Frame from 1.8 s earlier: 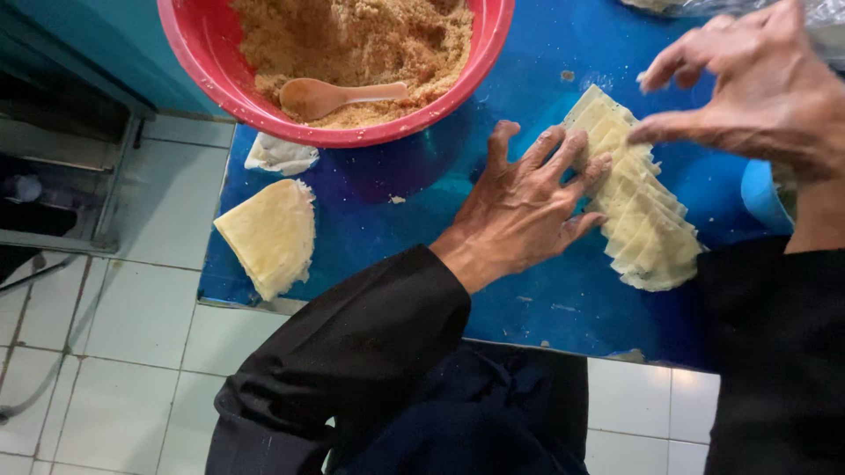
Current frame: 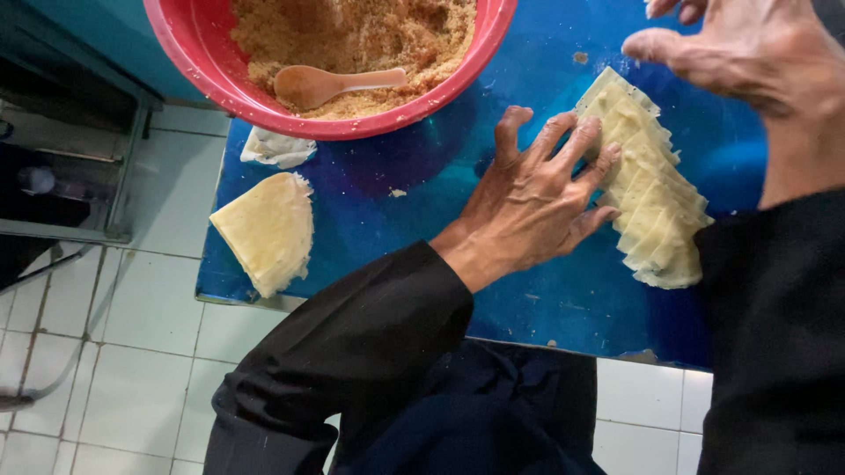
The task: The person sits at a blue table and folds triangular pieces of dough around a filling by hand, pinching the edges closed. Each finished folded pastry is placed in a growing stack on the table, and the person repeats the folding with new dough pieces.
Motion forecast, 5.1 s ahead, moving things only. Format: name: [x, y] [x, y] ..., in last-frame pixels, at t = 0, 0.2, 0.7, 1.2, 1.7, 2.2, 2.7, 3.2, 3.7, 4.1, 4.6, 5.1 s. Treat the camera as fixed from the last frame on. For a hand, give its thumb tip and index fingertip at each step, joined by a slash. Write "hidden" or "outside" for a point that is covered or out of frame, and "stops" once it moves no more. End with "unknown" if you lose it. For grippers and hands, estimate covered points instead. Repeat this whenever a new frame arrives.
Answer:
left hand: [608, 209]/[608, 145] [607, 209]/[607, 145] [608, 209]/[608, 146] [612, 202]/[611, 145] [597, 203]/[609, 160] [600, 203]/[602, 170] [595, 206]/[597, 173] [601, 201]/[614, 133] [617, 289]/[650, 241] stops
right hand: [639, 66]/[670, 15] [636, 120]/[670, 51] [610, 86]/[642, 32] [655, 143]/[686, 81] [625, 144]/[654, 78] [632, 159]/[659, 89] [603, 99]/[639, 47] [689, 217]/[716, 143] [645, 193]/[669, 113] [653, 143]/[701, 82] [663, 203]/[686, 111] [619, 145]/[641, 51]

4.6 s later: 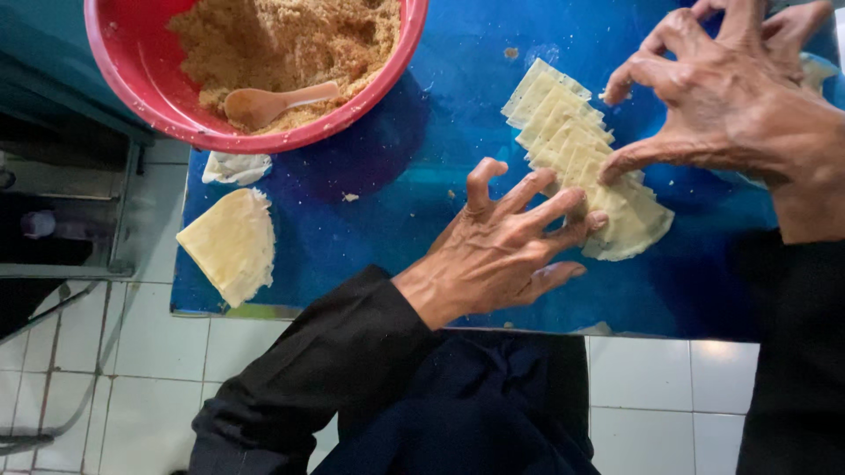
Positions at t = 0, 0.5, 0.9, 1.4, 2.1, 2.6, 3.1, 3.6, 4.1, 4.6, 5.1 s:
left hand: [579, 269]/[598, 223] [579, 271]/[600, 223] [579, 269]/[602, 223] [584, 266]/[604, 228] [586, 265]/[603, 226] [587, 267]/[607, 221] [584, 265]/[603, 221] [582, 266]/[601, 223] [580, 265]/[600, 224] [581, 264]/[600, 221] [569, 245]/[583, 197]
right hand: [625, 182]/[635, 91] [576, 130]/[587, 39] [549, 98]/[587, 5] [577, 47]/[591, 15] [635, 82]/[614, 68] [689, 141]/[654, 121] [710, 234]/[669, 211] [696, 210]/[678, 188] [687, 219]/[670, 204] [721, 285]/[685, 261] [626, 229]/[644, 218]

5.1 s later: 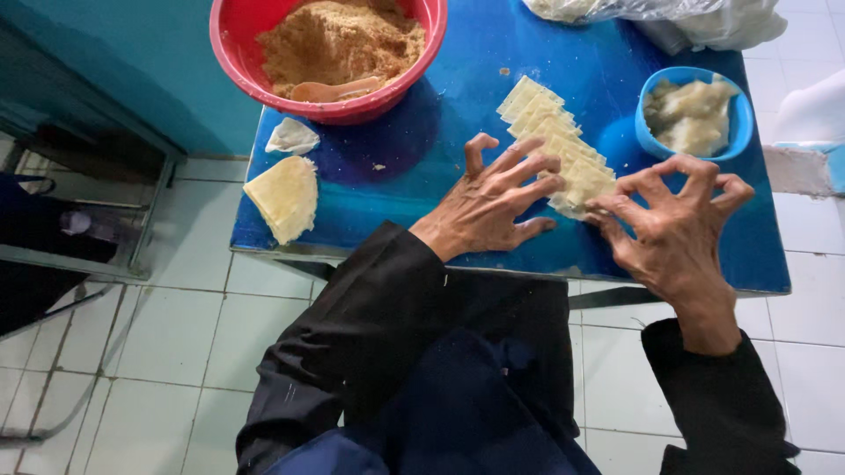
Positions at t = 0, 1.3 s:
left hand: [551, 227]/[560, 186] [555, 233]/[574, 203]

